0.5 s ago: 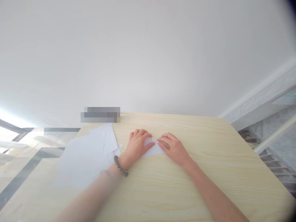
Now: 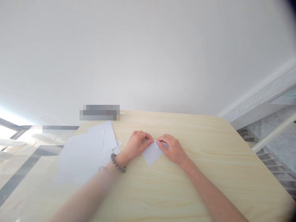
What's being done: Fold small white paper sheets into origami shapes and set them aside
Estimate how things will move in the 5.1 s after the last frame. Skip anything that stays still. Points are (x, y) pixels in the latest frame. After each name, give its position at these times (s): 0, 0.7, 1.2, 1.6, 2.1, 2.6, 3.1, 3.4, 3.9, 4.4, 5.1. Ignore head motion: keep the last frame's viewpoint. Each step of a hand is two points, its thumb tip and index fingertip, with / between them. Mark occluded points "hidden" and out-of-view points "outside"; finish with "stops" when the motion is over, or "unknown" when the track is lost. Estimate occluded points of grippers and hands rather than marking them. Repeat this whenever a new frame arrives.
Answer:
small folded white paper: (152, 152) (153, 154) (153, 155) (153, 156) (156, 157) (154, 154) (153, 156) (153, 155) (154, 154) (156, 153) (160, 139)
left hand: (152, 140)/(153, 141) (154, 144)/(155, 145) (154, 143)/(155, 147) (155, 144)/(156, 148) (153, 144)/(155, 148) (155, 142)/(156, 147) (154, 143)/(154, 149) (153, 142)/(153, 147) (154, 142)/(157, 146) (151, 141)/(157, 144) (151, 143)/(155, 137)
right hand: (159, 143)/(158, 145) (159, 145)/(158, 148) (165, 146)/(164, 150) (164, 148)/(165, 152) (164, 148)/(166, 152) (166, 147)/(167, 152) (167, 148)/(166, 153) (168, 148)/(167, 153) (164, 145)/(164, 150) (165, 144)/(166, 147) (164, 150)/(162, 145)

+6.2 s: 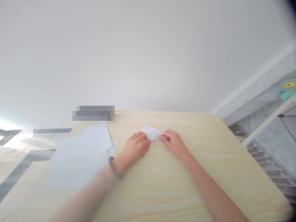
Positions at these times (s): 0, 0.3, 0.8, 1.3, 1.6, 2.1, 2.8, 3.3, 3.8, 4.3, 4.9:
left hand: (148, 143)/(149, 145) (149, 145)/(155, 142) (149, 147)/(157, 143) stops
right hand: (160, 137)/(160, 140) (159, 136)/(161, 138) (159, 136)/(162, 138) (158, 135)/(162, 138) (159, 135)/(163, 137) (161, 133)/(165, 137) (164, 137)/(164, 133) (165, 137)/(164, 133) (158, 139)/(162, 134) (169, 134)/(167, 131) (162, 138)/(164, 132)

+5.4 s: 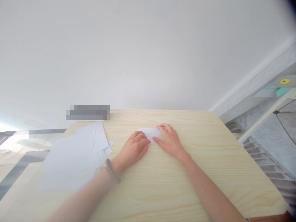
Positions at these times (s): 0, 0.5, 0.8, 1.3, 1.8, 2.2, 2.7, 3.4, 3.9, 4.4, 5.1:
small folded white paper: (150, 134) (150, 137) (150, 138) (150, 138) (151, 138) (149, 140) (147, 138) (148, 143) (148, 141) (149, 140) (146, 144)
left hand: (147, 145)/(151, 143) (147, 142)/(147, 130) (145, 142)/(147, 132) (145, 142)/(149, 135) (146, 141)/(149, 138) (144, 139)/(147, 134) (145, 139)/(142, 132) (145, 141)/(144, 134) (144, 141)/(145, 133) (144, 140)/(145, 132) (145, 142)/(146, 139)
right hand: (156, 138)/(157, 128) (156, 139)/(154, 132) (158, 137)/(153, 134) (158, 140)/(153, 139) (156, 138)/(156, 141) (154, 141)/(154, 138) (154, 140)/(154, 139) (151, 141)/(151, 140) (156, 140)/(152, 136) (158, 138)/(153, 134) (153, 142)/(149, 137)

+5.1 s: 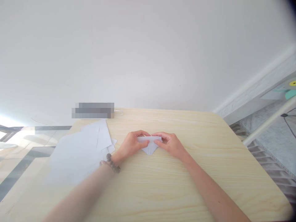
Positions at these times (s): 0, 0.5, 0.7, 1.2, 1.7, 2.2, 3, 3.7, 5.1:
small folded white paper: (150, 144) (152, 139) (153, 139) (155, 139) (154, 139) (155, 138) (154, 139) (155, 140) (154, 136)
left hand: (149, 142)/(150, 138) (147, 140)/(150, 134) (149, 139)/(150, 139) (147, 139)/(149, 145) (149, 140)/(149, 146) (146, 137)/(153, 135) (148, 136)/(151, 137) (147, 137)/(150, 141) (144, 139)/(150, 137)
right hand: (156, 142)/(152, 136) (162, 137)/(157, 132) (162, 137)/(159, 131) (161, 138)/(161, 142) (161, 137)/(163, 144) (166, 137)/(164, 145) (165, 140)/(162, 147) (163, 140)/(165, 143) (163, 139)/(160, 136)

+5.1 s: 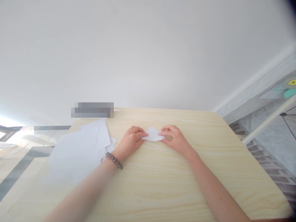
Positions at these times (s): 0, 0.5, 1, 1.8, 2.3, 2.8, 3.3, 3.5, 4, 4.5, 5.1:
left hand: (143, 138)/(149, 136) (146, 139)/(149, 137) (147, 140)/(150, 135) (146, 135)/(146, 135) (146, 135)/(147, 133) (146, 137)/(156, 138) (145, 137)/(152, 139) (143, 138)/(149, 140) (144, 139)/(150, 139) stops
right hand: (163, 138)/(159, 135) (161, 140)/(157, 138) (162, 139)/(158, 139) (162, 134)/(157, 132) (162, 134)/(158, 132) (163, 134)/(159, 133) (163, 134)/(159, 133) (163, 134)/(160, 133) (163, 134)/(159, 132) (158, 137)/(156, 129) (168, 136)/(160, 125)

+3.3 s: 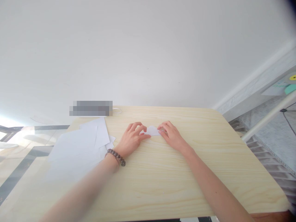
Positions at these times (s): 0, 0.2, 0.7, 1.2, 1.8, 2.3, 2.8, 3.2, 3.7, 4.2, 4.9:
right hand: (162, 132)/(158, 130) (162, 132)/(158, 130) (162, 132)/(158, 130) (157, 135)/(155, 126) (167, 133)/(158, 122) (159, 137)/(155, 134) (157, 134)/(154, 134) (155, 135)/(152, 133) (156, 136)/(152, 137) (163, 132)/(160, 132) (155, 138)/(152, 137)

